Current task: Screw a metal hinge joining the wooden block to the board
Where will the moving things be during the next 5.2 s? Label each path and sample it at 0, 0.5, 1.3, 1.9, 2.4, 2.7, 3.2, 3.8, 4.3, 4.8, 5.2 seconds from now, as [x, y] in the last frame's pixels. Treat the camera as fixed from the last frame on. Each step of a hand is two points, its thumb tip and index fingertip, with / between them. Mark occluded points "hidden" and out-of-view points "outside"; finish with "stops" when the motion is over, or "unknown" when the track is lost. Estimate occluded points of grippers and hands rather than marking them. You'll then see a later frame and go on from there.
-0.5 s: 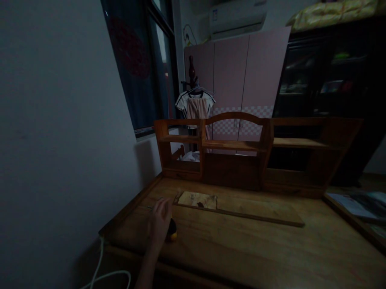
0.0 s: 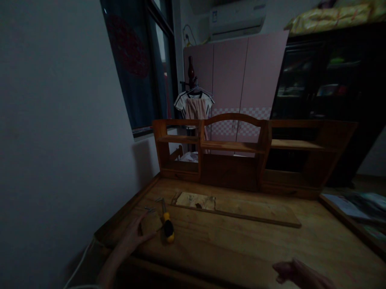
small square wooden block: [151, 224] [222, 226] [239, 229] stops
small metal hinge: [152, 213] [152, 213] [152, 213] [160, 206] [167, 200] [238, 195] [240, 199] [237, 197] stops
left hand: [152, 229]/[148, 213] [222, 237]/[217, 210] [229, 226]/[229, 211] unknown

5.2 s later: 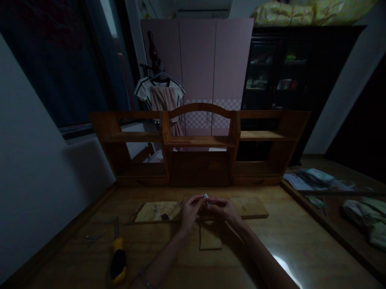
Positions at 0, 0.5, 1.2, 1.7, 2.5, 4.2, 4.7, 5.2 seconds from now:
left hand: [205, 198]/[205, 197] [208, 200]/[208, 195] [206, 200]/[208, 196] [207, 201]/[208, 197] [210, 202]/[208, 197] [211, 204]/[209, 198] [204, 208]/[207, 203] [206, 211]/[207, 206]
right hand: [210, 208]/[207, 199] [213, 202]/[212, 196] [211, 202]/[209, 198] [212, 202]/[209, 197] [214, 198]/[212, 196] unknown

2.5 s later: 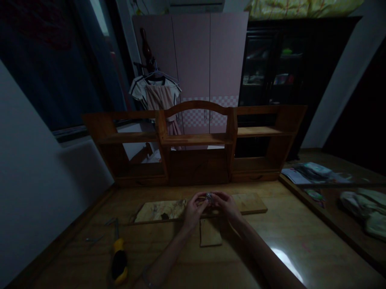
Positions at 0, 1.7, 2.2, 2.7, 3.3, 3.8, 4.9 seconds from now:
small metal hinge: [209, 197] [209, 199] hidden hidden [207, 214] stops
left hand: [209, 200]/[208, 194] [210, 201]/[208, 196] [204, 205]/[206, 201] [206, 209]/[207, 204] [204, 205]/[205, 202] [206, 208]/[206, 204] [197, 203]/[199, 198]

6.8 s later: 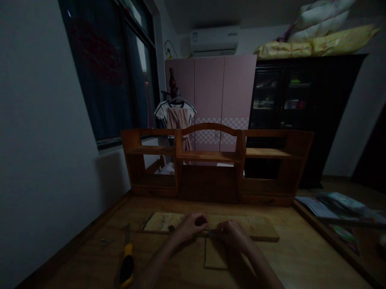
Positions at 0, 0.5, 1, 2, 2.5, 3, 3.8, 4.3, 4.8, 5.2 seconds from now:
yellow and black screwdriver: [127, 263] [127, 263] [127, 263] [127, 253] [127, 248] [193, 187] [219, 192] [213, 194] [212, 194] [215, 196]
left hand: [206, 225]/[207, 224] [206, 229]/[209, 228] [211, 232]/[212, 230] [214, 232]/[214, 229] [215, 232]/[214, 228] [214, 231]/[213, 229] stops

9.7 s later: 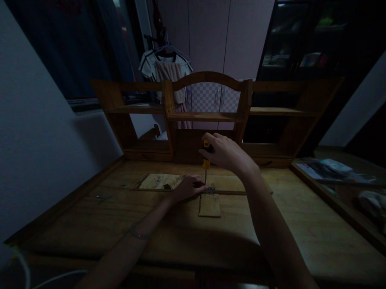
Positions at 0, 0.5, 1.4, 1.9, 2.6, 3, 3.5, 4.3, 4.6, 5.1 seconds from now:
left hand: [207, 187]/[204, 188] [207, 187]/[205, 188] [208, 187]/[204, 188] [207, 187]/[204, 189] [208, 192]/[204, 187] [208, 192]/[204, 187] [208, 192]/[204, 187] [203, 195]/[205, 179] [203, 193]/[205, 179] [204, 192]/[205, 179]

